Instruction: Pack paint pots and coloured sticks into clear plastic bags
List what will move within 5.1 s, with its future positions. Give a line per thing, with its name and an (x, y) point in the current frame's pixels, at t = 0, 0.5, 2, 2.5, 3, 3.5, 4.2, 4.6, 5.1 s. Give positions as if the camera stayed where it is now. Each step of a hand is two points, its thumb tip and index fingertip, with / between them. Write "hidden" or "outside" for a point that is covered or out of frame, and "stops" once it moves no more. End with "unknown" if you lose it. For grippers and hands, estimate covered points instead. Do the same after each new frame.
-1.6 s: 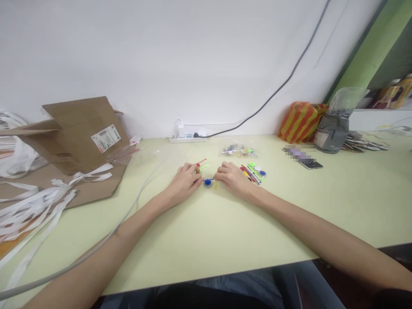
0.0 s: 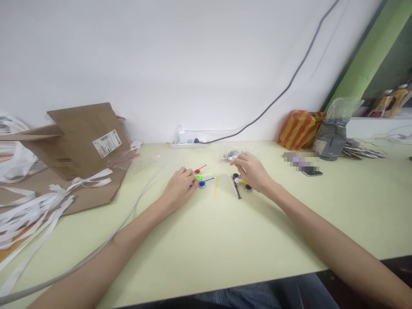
left hand: (199, 180)/(195, 188) (200, 184)/(202, 176) (200, 185)/(200, 169) (202, 184)/(205, 180) (201, 184)/(203, 181) (200, 184)/(201, 166) (186, 177)/(183, 172) (196, 174)/(197, 155) (200, 186)/(224, 177)
right hand: (238, 165)/(231, 167) (231, 171)/(232, 176) (216, 194)/(208, 196) (214, 196)/(208, 199) (214, 196)/(209, 200) (214, 197)/(208, 200) (214, 198)/(209, 201) (222, 184)/(208, 178) (255, 144)/(240, 146)

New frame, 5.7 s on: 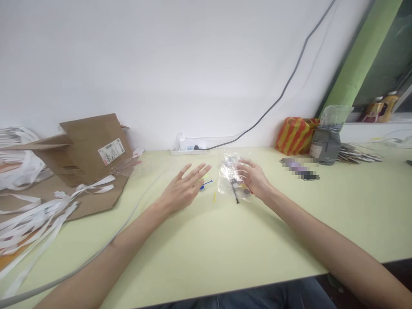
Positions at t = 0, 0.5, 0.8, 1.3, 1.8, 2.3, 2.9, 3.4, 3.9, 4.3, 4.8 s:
empty clear plastic bag: (232, 178) (223, 194) (222, 196) (214, 201) (210, 212) (209, 216) (209, 218) (237, 169) (217, 190) (223, 168) hidden
left hand: (196, 186)/(211, 182) (205, 190)/(204, 190) (206, 193)/(205, 195) (212, 197)/(211, 202) (215, 204)/(203, 207) (214, 208)/(205, 211) (213, 208)/(209, 212) (198, 182)/(200, 185) (199, 186)/(207, 183) (184, 176)/(196, 170) (170, 177)/(179, 173)
right hand: (236, 165)/(241, 161) (224, 171)/(225, 180) (223, 174)/(228, 178) (222, 177)/(223, 175) (219, 188)/(208, 179) (218, 184)/(218, 184) (217, 187)/(217, 188) (229, 180)/(226, 178) (217, 198)/(198, 197) (228, 182)/(211, 168) (234, 178)/(226, 178)

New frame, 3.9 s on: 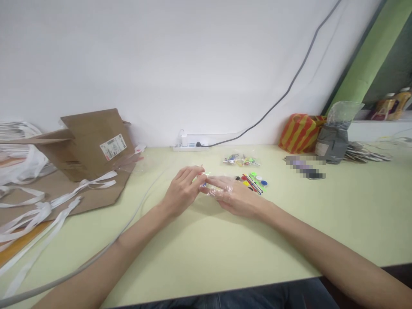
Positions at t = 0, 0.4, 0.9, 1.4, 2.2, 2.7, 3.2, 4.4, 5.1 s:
yellow paint pot: (247, 184) (247, 184) (247, 184) (247, 184) (247, 184) (245, 182) (246, 182) (209, 199) (206, 198)
empty clear plastic bag: (220, 187) (226, 165) hidden hidden hidden hidden hidden hidden hidden
left hand: (201, 183)/(209, 180) (186, 172)/(198, 167) (172, 174)/(180, 170) (178, 174)/(178, 181) (181, 173)/(184, 166) (189, 172)/(194, 164) (192, 174)/(200, 167) (208, 202)/(207, 206) (195, 179)/(196, 177)
right hand: (219, 196)/(200, 194) (231, 179)/(214, 165) (236, 175)/(228, 175) (233, 179)/(227, 181) (235, 175)/(239, 178) (243, 191)/(246, 188) (243, 188)/(244, 188) (224, 191)/(216, 193) (224, 182)/(216, 183)

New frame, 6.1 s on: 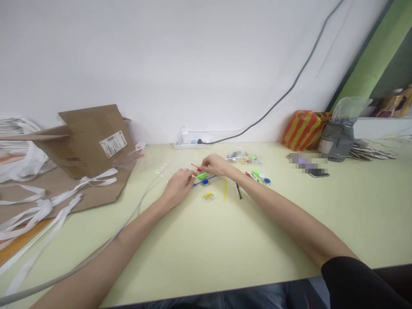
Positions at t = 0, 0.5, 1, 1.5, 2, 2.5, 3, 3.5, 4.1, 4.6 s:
blue paint pot with blue stick: (205, 181) (205, 181) (205, 181) (205, 181) (205, 181) (206, 170) (220, 170) (216, 167) (209, 170) (207, 173)
left hand: (194, 177)/(198, 178) (194, 178)/(198, 178) (190, 174)/(193, 171) (190, 173)/(194, 171) (189, 171)/(194, 168) (186, 167)/(191, 167) (185, 167)/(190, 166) (185, 168)/(190, 166) (183, 171)/(189, 166) (184, 173)/(189, 168)
right hand: (201, 168)/(204, 171) (202, 171)/(200, 170) (207, 168)/(200, 170) (207, 166)/(200, 167) (206, 181)/(206, 182) (209, 171)/(209, 172) (223, 173)/(223, 173) (217, 168)/(219, 170) (203, 173)/(210, 169) (202, 173)/(208, 169)

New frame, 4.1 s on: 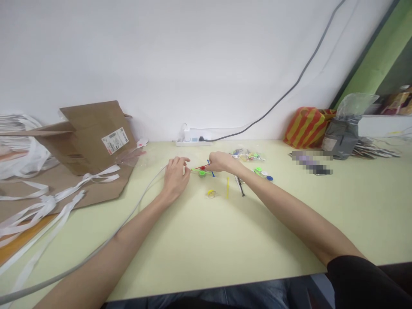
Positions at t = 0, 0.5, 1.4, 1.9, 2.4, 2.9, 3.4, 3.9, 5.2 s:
yellow stick: (228, 188) (228, 188) (228, 188) (224, 190) (226, 197) (219, 204) (218, 196) (217, 186) (208, 195)
left hand: (186, 168)/(191, 163) (186, 170)/(191, 165) (193, 172)/(201, 168) (209, 194)/(213, 194) (212, 199)/(218, 196) (213, 201)/(204, 197) (217, 203)/(209, 198) (215, 189)/(206, 198) (203, 194)/(197, 199)
right hand: (205, 170)/(212, 167) (204, 170)/(210, 166) (212, 162)/(213, 165) (228, 186)/(226, 192) (233, 189)/(231, 193) (227, 196)/(226, 202) (225, 193)/(224, 195) (218, 185)/(218, 189) (210, 200)/(212, 199)

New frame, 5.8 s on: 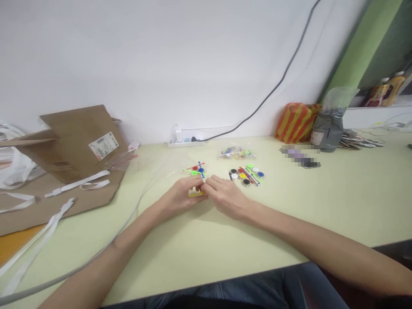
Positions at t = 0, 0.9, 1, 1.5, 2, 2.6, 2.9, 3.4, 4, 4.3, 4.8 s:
yellow stick: (197, 194) (182, 173) (183, 174) (186, 172) (185, 175) (185, 178) (186, 178) stops
yellow paint pot: (195, 192) (183, 174) (183, 175) (184, 175) (185, 176) (186, 176) stops
left hand: (207, 196)/(202, 198) (186, 174)/(181, 173) (187, 176)/(181, 175) (187, 177)/(180, 176) (182, 176)/(177, 186) (184, 179)/(182, 188) (185, 180)/(186, 188) (187, 180)/(187, 187) (188, 182)/(182, 181) (192, 182)/(183, 188) (192, 181)/(186, 187)
right hand: (207, 191)/(203, 196) (218, 179)/(213, 183) (218, 179)/(213, 183) (218, 178)/(213, 184) (218, 179)/(213, 185) (230, 167)/(224, 172) (234, 165)/(228, 169) (233, 166)/(227, 170) stops

